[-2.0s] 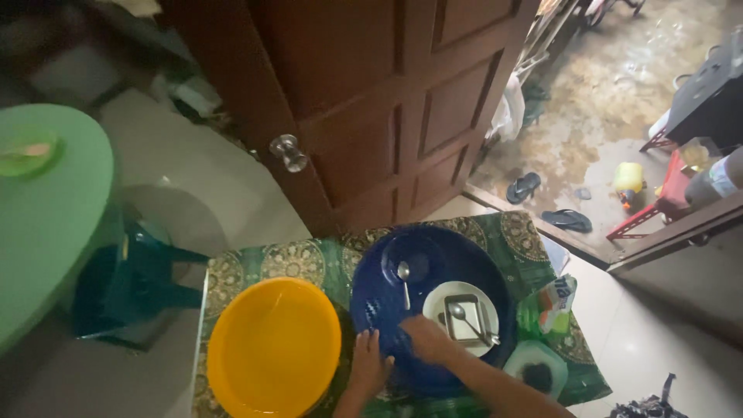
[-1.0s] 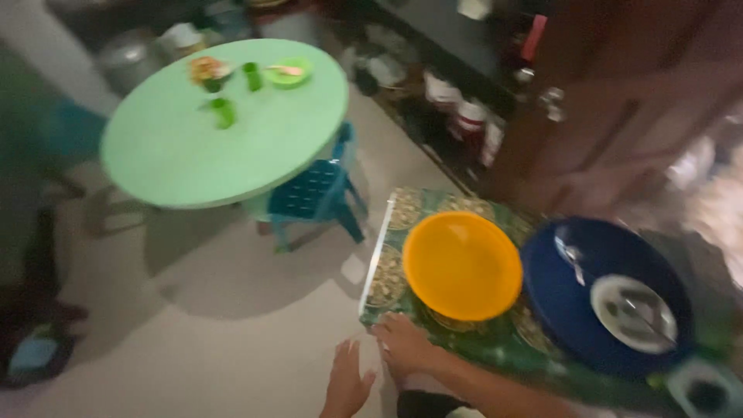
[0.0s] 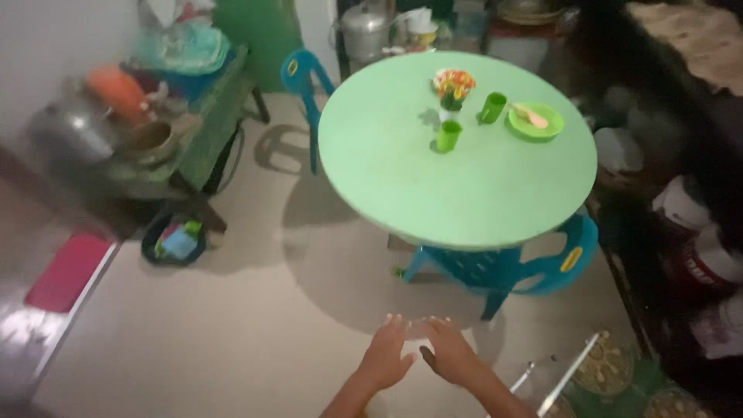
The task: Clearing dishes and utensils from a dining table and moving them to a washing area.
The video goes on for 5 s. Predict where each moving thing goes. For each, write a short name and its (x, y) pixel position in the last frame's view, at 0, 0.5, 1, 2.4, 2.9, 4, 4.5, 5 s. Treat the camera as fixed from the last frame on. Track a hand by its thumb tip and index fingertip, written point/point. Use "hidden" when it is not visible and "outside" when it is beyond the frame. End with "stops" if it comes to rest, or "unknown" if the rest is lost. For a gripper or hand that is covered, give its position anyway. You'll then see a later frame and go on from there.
light green plastic bowl: (535, 121) (535, 121) (535, 121) (535, 121) (535, 121) (510, 156) (481, 174) (490, 251)
pink rice paddle: (533, 117) (533, 117) (533, 117) (533, 117) (533, 117) (502, 152) (477, 169) (490, 243)
left hand: (413, 359)/(406, 325) (390, 261)/(397, 235) (426, 217)/(431, 197) (452, 163)/(456, 152) (478, 156)/(481, 146) (481, 149)/(481, 147) (452, 145)/(460, 156) (464, 210)/(469, 223)
right hand: (424, 352)/(422, 323) (411, 265)/(419, 242) (442, 220)/(448, 207) (488, 164)/(492, 166) (520, 146)/(515, 150) (515, 168)/(514, 170) (480, 189)/(481, 191) (477, 273)/(477, 276)

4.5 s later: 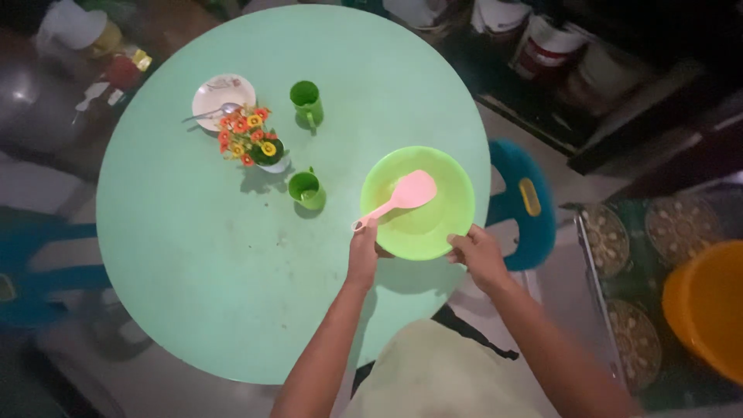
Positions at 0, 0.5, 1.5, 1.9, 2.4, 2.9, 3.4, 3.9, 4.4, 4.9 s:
light green plastic bowl: (418, 203) (548, 299) outside outside outside outside outside outside outside outside
pink rice paddle: (402, 196) (533, 285) outside outside outside outside outside outside outside outside
left hand: (371, 220)/(383, 215) (473, 286)/(480, 282) outside outside outside outside outside outside outside outside
right hand: (451, 236)/(448, 231) (557, 336)/(550, 328) outside outside outside outside outside outside outside outside

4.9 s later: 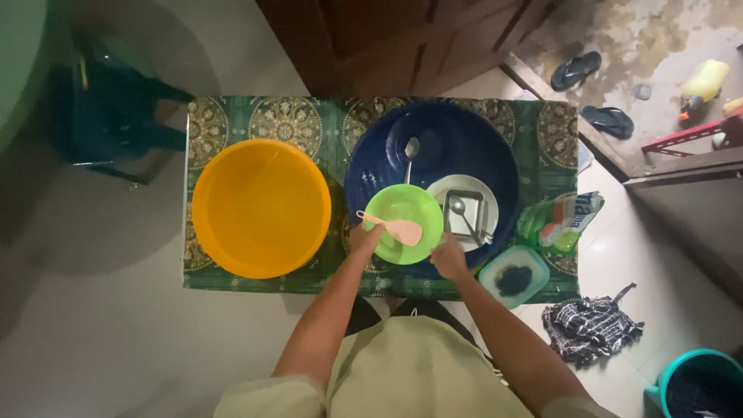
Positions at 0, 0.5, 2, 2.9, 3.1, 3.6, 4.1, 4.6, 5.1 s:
light green plastic bowl: (403, 224) (402, 220) (437, 206) stops
pink rice paddle: (396, 229) (384, 225) (425, 208) stops
left hand: (385, 224)/(372, 223) (387, 227)/(382, 223) (186, 387)/(168, 368) outside outside outside outside outside outside
right hand: (432, 248)/(440, 234) (433, 241)/(439, 225) (178, 403)/(162, 370) (9, 273)/outside outside/(3, 229) outside outside outside outside

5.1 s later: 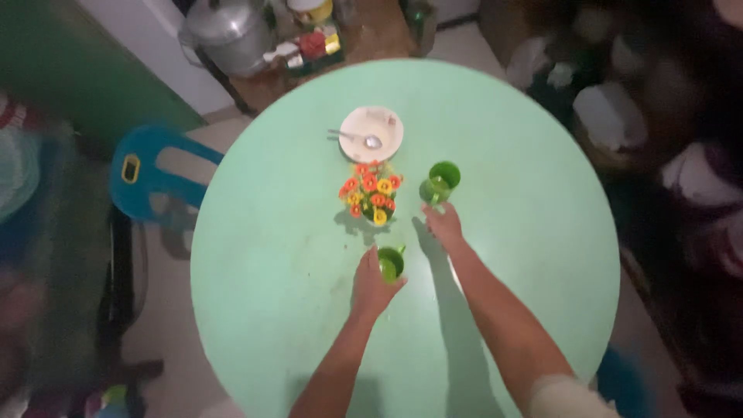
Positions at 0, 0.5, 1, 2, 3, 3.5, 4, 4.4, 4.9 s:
green plastic mug: (389, 264) (398, 262) (404, 280) outside outside outside hidden hidden hidden
green plastic mug: (442, 181) (440, 189) (429, 243) outside outside outside outside hidden hidden
left hand: (405, 285)/(373, 249) (410, 279)/(384, 242) (406, 302)/(397, 255) outside outside outside outside unknown
right hand: (422, 206)/(434, 202) (432, 212)/(429, 215) (432, 266)/(432, 273) outside outside outside outside outside unknown

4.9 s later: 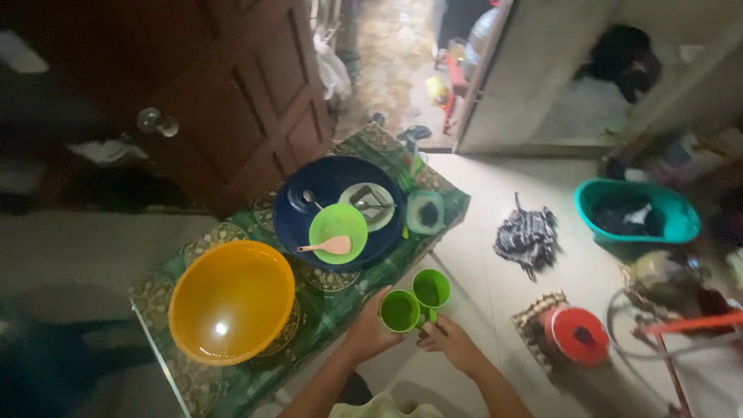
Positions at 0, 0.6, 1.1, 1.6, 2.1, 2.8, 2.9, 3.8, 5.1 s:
green plastic mug: (399, 310) (338, 209) (309, 169) (306, 164) (309, 167) (302, 165) (301, 163) (286, 222) hidden
green plastic mug: (431, 289) (366, 203) (334, 172) (326, 163) (330, 183) (326, 175) (321, 166) (312, 214) hidden
left hand: (404, 338)/(389, 286) (353, 238)/(334, 208) (325, 203)/(308, 182) (316, 201)/(302, 179) (317, 204)/(300, 183) (316, 202)/(294, 186) (315, 197)/(293, 185) (252, 407)/(224, 397) outside
right hand: (429, 323)/(421, 325) (372, 238)/(367, 242) (347, 197)/(347, 210) (346, 177)/(349, 191) (345, 193)/(351, 210) (337, 180)/(340, 177) (329, 180)/(324, 169) (256, 379)/(228, 371) outside

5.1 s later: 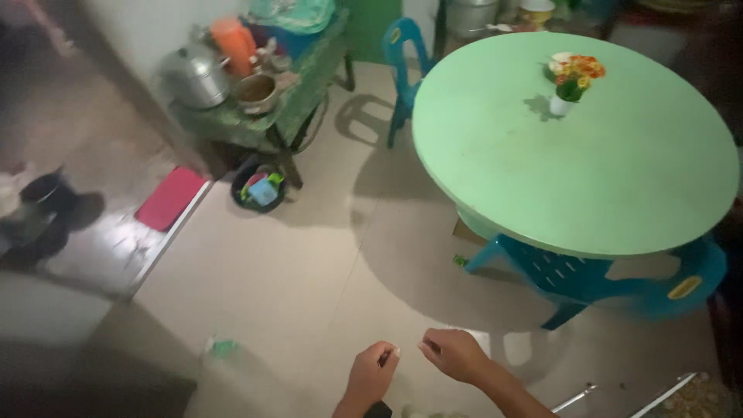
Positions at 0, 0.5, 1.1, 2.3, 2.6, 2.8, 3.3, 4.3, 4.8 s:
white floral bowl: (564, 66) (564, 66) (564, 66) (564, 66) (564, 66) (564, 66) (564, 66) (552, 89) (535, 83)
metal spoon: hidden hidden (560, 59) (560, 59) (560, 59) (560, 59) (560, 59) (543, 88) (525, 83)
left hand: (398, 352)/(394, 357) (406, 250)/(404, 251) (478, 163)/(480, 160) (482, 120)/(488, 121) (489, 117)/(496, 116) (497, 104)/(506, 102) (517, 83)/(524, 78) (535, 85)/(539, 89) (522, 77)/(526, 80)
right hand: (422, 349)/(431, 349) (428, 257)/(432, 260) (487, 167)/(489, 171) (489, 117)/(490, 121) (497, 114)/(500, 115) (503, 106)/(508, 109) (527, 88)/(536, 93) (541, 104)/(541, 107) (524, 103)/(528, 108)

